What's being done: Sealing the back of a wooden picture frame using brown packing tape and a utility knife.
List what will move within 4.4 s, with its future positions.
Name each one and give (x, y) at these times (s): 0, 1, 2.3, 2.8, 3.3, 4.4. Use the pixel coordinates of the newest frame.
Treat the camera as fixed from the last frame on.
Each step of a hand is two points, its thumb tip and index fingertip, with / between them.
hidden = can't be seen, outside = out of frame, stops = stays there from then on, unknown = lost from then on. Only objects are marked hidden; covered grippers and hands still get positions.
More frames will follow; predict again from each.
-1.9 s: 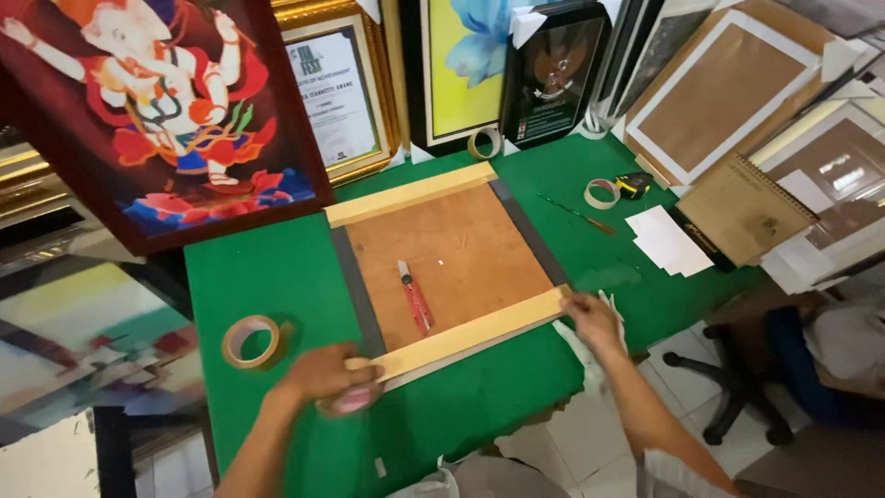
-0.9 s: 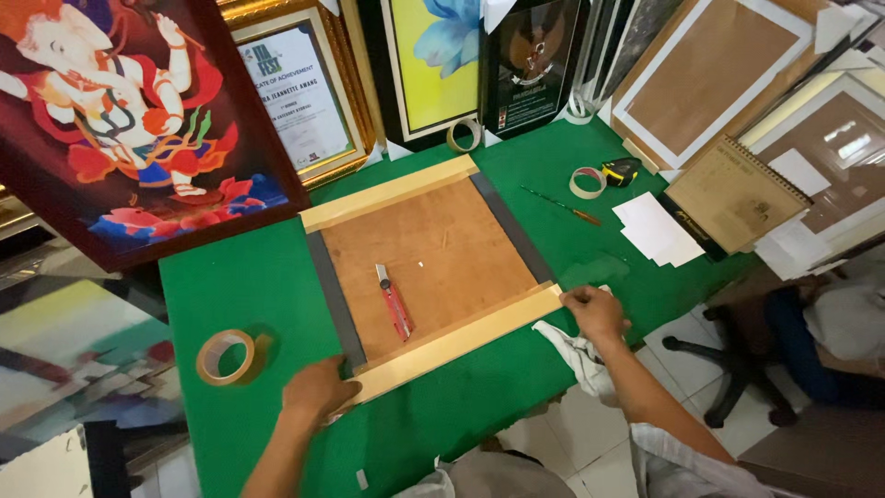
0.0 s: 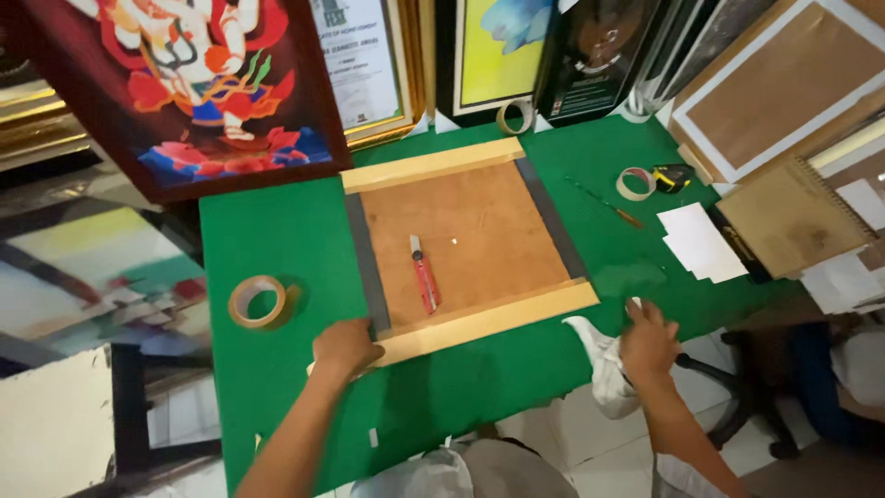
white cloth rag: (608, 365) (536, 373) (588, 322) (565, 376) (472, 412) (443, 408)
tan paper tape roll: (336, 368) (332, 361) (338, 362) (338, 361) (332, 369) (312, 363)
left hand: (379, 351)/(369, 331) (368, 344)/(367, 334) (373, 338)/(369, 337) (377, 336)/(372, 335) (355, 347)/(351, 330) (354, 346)/(376, 331)
right hand: (627, 326)/(628, 303) (457, 355)/(449, 326) (600, 327)/(579, 290) (514, 335)/(504, 309) (423, 379)/(405, 338) (454, 380)/(446, 329)

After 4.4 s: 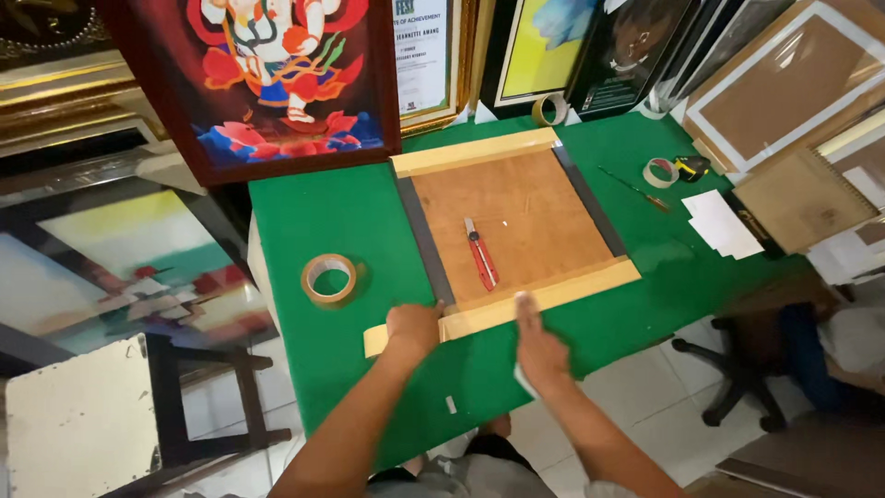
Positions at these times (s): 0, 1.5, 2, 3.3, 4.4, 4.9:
red utility knife: (481, 255) (490, 273) (469, 356) (456, 344) (524, 284) (605, 238)
white cloth rag: (526, 373) (657, 252) stops
tan paper tape roll: (386, 339) (386, 340) (386, 337) (384, 334) (355, 351) (364, 354)
left hand: (427, 321)/(443, 308) (427, 325)/(436, 296) (426, 320)/(443, 307) (428, 314)/(437, 310) (377, 376)/(372, 354) (444, 334)/(407, 335)
right hand: (532, 348)/(519, 301) (487, 261)/(494, 269) (454, 343)/(459, 353) (451, 339)/(461, 343) (509, 287)/(520, 292) (586, 219)/(590, 224)

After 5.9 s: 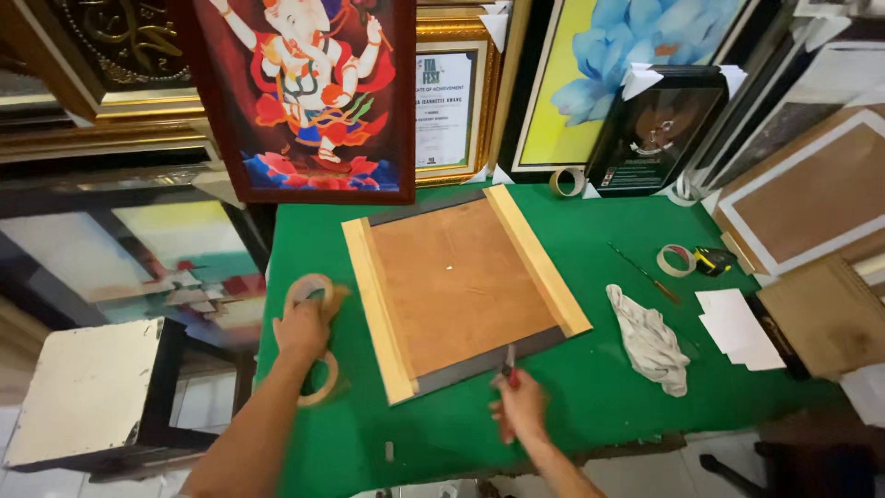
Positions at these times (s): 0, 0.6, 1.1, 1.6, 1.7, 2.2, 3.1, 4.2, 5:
red utility knife: (507, 390) (628, 356) stops
white cloth rag: (650, 342) (650, 342) (650, 342) (650, 342) (650, 342) (650, 342) (689, 356) (524, 350) (439, 373)
brown packing tape roll: (311, 296) (439, 351) (377, 392) (368, 386) (371, 384) (376, 382) (379, 384) (382, 383) hidden
left hand: (321, 315)/(321, 310) (449, 363)/(458, 341) (386, 412)/(392, 374) (387, 401)/(384, 377) (394, 394)/(386, 373) (398, 391)/(389, 375) (395, 388)/(387, 372) (391, 382)/(385, 370) (390, 377)/(384, 367)
right hand: (503, 376)/(501, 375) (519, 320)/(517, 308) (531, 324)/(531, 321) (562, 316)/(567, 312) (562, 315)/(565, 317) (562, 318)/(570, 324) (689, 331)/(700, 351) (528, 364)/(528, 328) (420, 390)/(403, 360)

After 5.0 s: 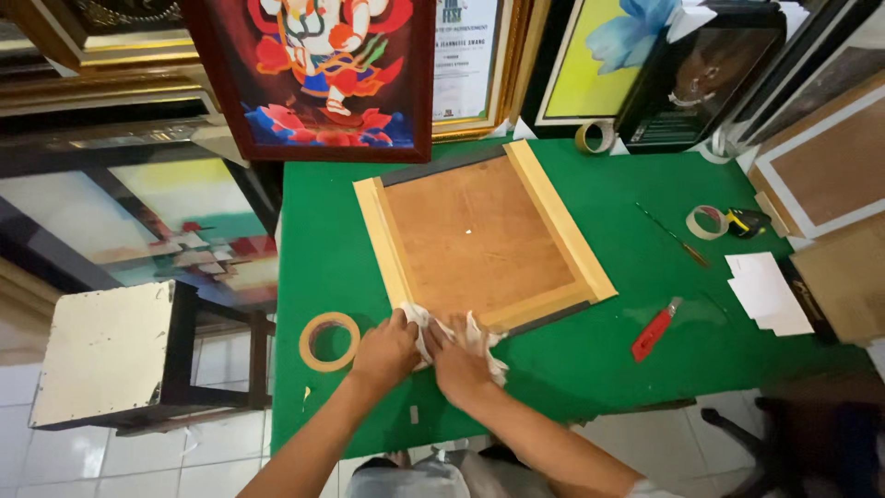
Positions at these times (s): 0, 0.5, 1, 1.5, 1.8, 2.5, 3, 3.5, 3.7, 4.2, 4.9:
red utility knife: (655, 329) (655, 329) (655, 329) (668, 332) (593, 322) (470, 356) (472, 362) (508, 365) (573, 305) (632, 237) (640, 252)
white cloth rag: (463, 342) (563, 284) (544, 309) (641, 260) (641, 260) (641, 260) (641, 260) (641, 260) (641, 260) (687, 249) (679, 257)
tan paper tape roll: (329, 342) (329, 342) (329, 342) (329, 342) (329, 342) (329, 342) (329, 342) (329, 342) (329, 342) (336, 337) (422, 385)
brown packing tape roll: hidden hidden hidden (407, 347) (417, 346) (424, 346) (423, 343) (392, 305) (350, 249) (353, 276) (353, 276)
left hand: (414, 346)/(408, 336) (415, 353)/(411, 348) (415, 351)/(413, 349) (414, 360)/(418, 330) (434, 360)/(433, 322) (433, 359)/(432, 320) (436, 357)/(436, 319) (416, 312)/(393, 280) (347, 267)/(347, 242) (354, 375)/(352, 346) (446, 391)/(426, 353)
right hand: (445, 359)/(426, 329) (557, 319)/(556, 291) (561, 322)/(550, 307) (650, 333)/(671, 347) (592, 319)/(584, 320) (467, 367)/(457, 343) (468, 371)/(457, 349) (506, 382)/(503, 363) (561, 308)/(567, 298) (616, 249)/(634, 239) (533, 313)/(537, 302)

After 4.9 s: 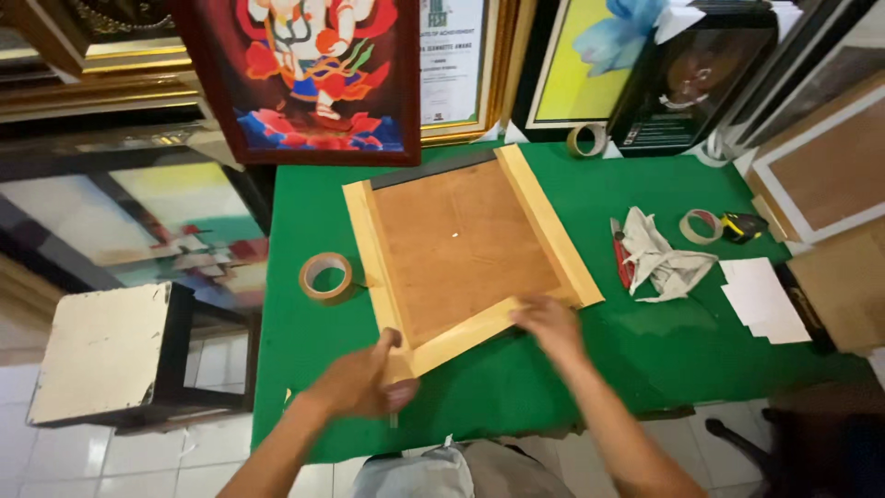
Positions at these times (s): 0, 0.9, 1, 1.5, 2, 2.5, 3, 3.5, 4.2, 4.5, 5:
white cloth rag: (661, 260) (661, 260) (661, 260) (661, 260) (661, 260) (661, 260) (661, 260) (661, 260) (709, 248) (584, 331) (559, 327)
tan paper tape roll: (393, 386) (368, 369) (369, 368) (370, 365) (367, 368) (368, 370) (367, 371) (370, 368) (341, 383) stops
left hand: (414, 391)/(396, 353) (387, 379)/(393, 352) (387, 377)/(394, 351) (389, 373)/(392, 351) (386, 375)/(391, 353) stops
right hand: (510, 315)/(516, 304) (573, 297)/(580, 299) (573, 297)/(580, 301) (574, 303)/(592, 284) (574, 302)/(591, 282) (577, 305)/(595, 278) (579, 304)/(597, 280) (579, 303)/(596, 282) (698, 263)/(703, 263) (518, 328)/(530, 299) (520, 340)/(521, 301)

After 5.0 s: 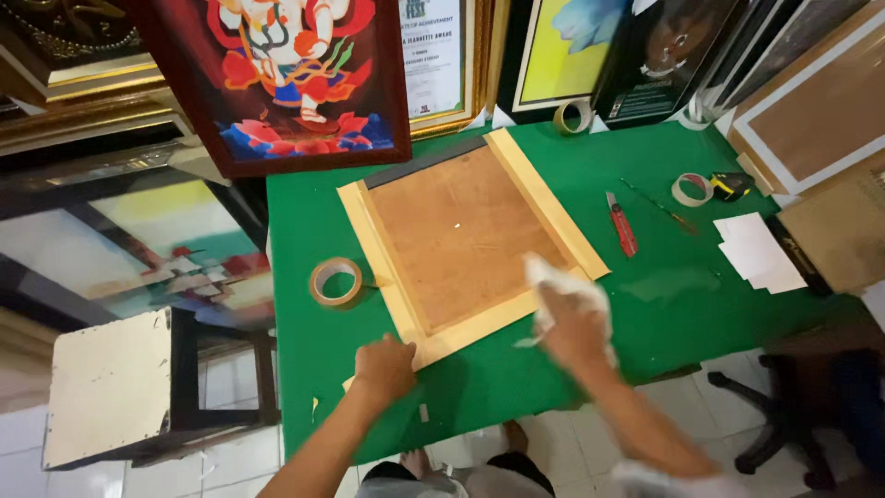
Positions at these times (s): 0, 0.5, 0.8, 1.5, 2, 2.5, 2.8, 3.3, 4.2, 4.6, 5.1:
red utility knife: (622, 225) (622, 225) (622, 225) (622, 225) (622, 225) (622, 225) (617, 220) (495, 297) (430, 360) (432, 361) (452, 384)
white cloth rag: (573, 304) (469, 356) (499, 349) (500, 319) (568, 303) (640, 289) stops
left hand: (406, 372)/(410, 353) (414, 361)/(410, 354) (409, 367)/(409, 352) (408, 358)/(408, 356) (410, 353)/(410, 349) (416, 369)/(408, 346) (410, 370)/(414, 344) (402, 364)/(408, 353) stops
right hand: (537, 321)/(535, 283) (438, 379)/(432, 333) (472, 386)/(461, 333) (481, 349)/(481, 319) (551, 318)/(550, 278) (636, 209)/(642, 232) (610, 227)/(625, 240) (492, 302)/(489, 289) (427, 368)/(433, 360) (431, 370)/(435, 361) (446, 388)/(452, 386)

